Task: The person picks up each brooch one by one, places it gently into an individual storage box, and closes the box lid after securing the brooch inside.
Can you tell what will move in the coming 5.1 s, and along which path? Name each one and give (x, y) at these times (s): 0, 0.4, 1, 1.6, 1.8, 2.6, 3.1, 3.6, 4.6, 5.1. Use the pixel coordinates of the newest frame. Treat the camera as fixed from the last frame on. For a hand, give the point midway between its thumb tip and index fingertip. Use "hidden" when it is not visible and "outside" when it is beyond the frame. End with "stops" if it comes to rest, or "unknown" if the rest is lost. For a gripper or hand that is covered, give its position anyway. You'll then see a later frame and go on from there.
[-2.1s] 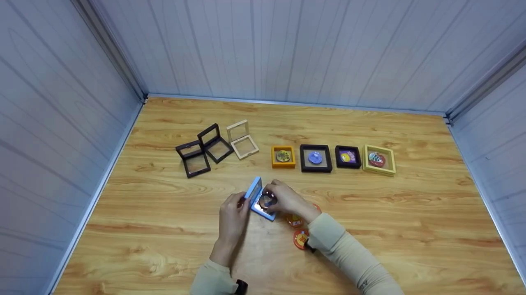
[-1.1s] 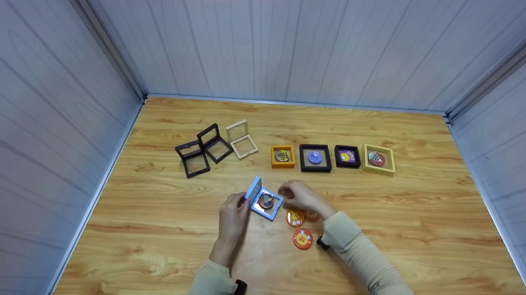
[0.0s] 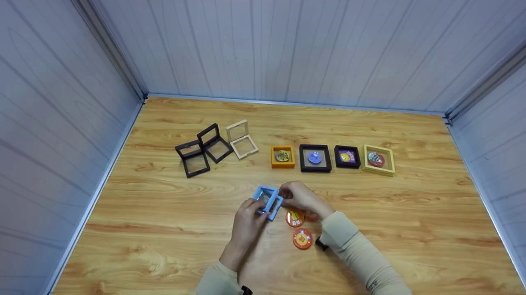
light blue display box: (267, 202) (268, 202) (268, 202) (268, 203) (267, 203) (275, 195) (287, 188) (302, 185) (332, 187) (346, 187)
brown and blue round brooch: (266, 202) (266, 202) (266, 202) (266, 202) (266, 202) (275, 194) (288, 187) (303, 184) (332, 187) (347, 188)
beige display box: (241, 140) (241, 140) (241, 140) (241, 140) (241, 140) (241, 140) (243, 139) (244, 142) (243, 157) (247, 170)
left hand: (265, 208) (269, 212) (270, 214) (260, 196) (251, 180) (231, 128) (232, 129) (230, 135) (227, 150) (230, 163)
right hand: (277, 198) (277, 198) (277, 198) (276, 199) (275, 199) (285, 195) (296, 191) (311, 190) (339, 194) (354, 195)

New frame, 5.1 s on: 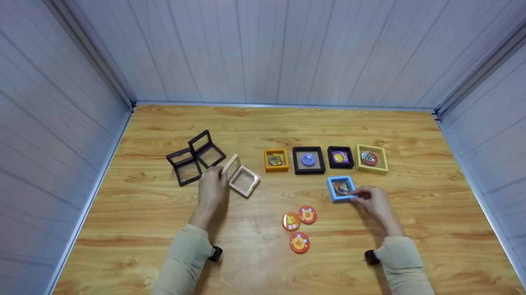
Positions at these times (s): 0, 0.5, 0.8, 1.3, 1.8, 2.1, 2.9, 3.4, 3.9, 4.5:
light blue display box: (341, 188) (356, 189) (365, 189) (376, 189) stops
brown and blue round brooch: (342, 188) (357, 188) (366, 188) (377, 189) stops
beige display box: (240, 176) (247, 187) (250, 192) (254, 197) stops
left hand: (223, 170) (229, 181) (232, 186) (236, 192) (239, 194) stops
right hand: (349, 195) (365, 195) (373, 196) (384, 197) (389, 195) (390, 192) (341, 197) (318, 205) (308, 210) (306, 213)

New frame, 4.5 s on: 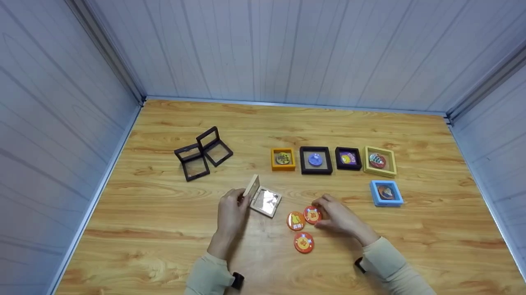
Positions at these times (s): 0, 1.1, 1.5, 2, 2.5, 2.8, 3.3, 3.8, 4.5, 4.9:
red round cartoon brooch: (312, 214) (312, 213) (312, 213) (308, 207) (291, 201) (282, 199) (270, 199) stops
right hand: (311, 213) (309, 213) (309, 213) (304, 206) (287, 200) (278, 198) (266, 198) (263, 198) (262, 199) (269, 196)

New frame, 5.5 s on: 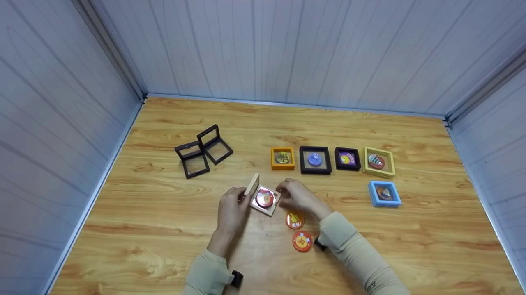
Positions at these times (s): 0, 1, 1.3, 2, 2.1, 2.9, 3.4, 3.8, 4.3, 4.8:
beige display box: (262, 196) (266, 199) (267, 199) (266, 198) (266, 198) (265, 199) (264, 199) (268, 197) (279, 191) (292, 188)
red round cartoon brooch: (265, 199) (265, 199) (265, 199) (265, 199) (265, 199) (265, 199) (264, 198) (268, 196) (280, 191) (292, 187)
left hand: (247, 190) (261, 201) (266, 206) (269, 211) (269, 211) (263, 201) (238, 171) (210, 144) (204, 135) (207, 136)
right hand: (275, 196) (274, 196) (275, 196) (273, 195) (273, 195) (271, 193) (270, 199) (274, 199) (283, 197) (295, 194)

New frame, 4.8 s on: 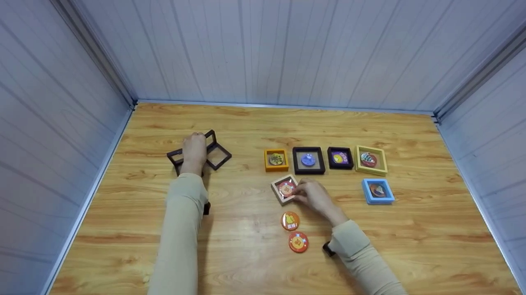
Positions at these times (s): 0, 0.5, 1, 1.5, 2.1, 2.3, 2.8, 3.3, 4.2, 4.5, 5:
beige display box: (286, 189) (297, 189) (310, 191) (324, 191) (336, 190) (339, 190) stops
red round cartoon brooch: (287, 188) (297, 188) (311, 190) (324, 190) (337, 190) (340, 190) stops
black display box: (214, 151) (226, 155) (235, 167) (241, 180) (250, 193) (252, 195) (259, 201) (261, 204) stops
left hand: (199, 141) (210, 143) (222, 156) (229, 168) (237, 179) (240, 182) (245, 190) (248, 194) stops
right hand: (290, 195) (300, 196) (313, 198) (327, 198) (339, 197) (342, 198) (346, 198) (331, 202) (290, 215) (286, 218) (285, 220)

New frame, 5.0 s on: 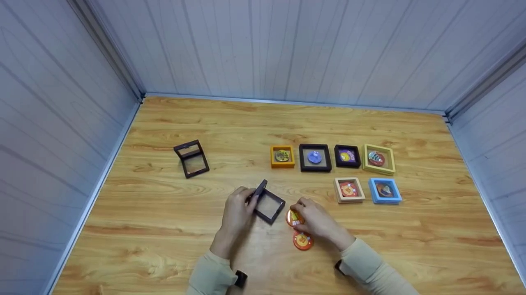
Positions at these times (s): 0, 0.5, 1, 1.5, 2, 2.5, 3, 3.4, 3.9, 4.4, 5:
orange and yellow round brooch: (295, 217) (291, 211) (278, 204) (270, 205) stops
left hand: (254, 192) (254, 192) (255, 192) (256, 192) (256, 192) (256, 193) (258, 194) (266, 199) (276, 209) (276, 215) (268, 204)
right hand: (289, 216) (286, 209) (272, 202) (265, 204) (265, 203) (275, 202) stops

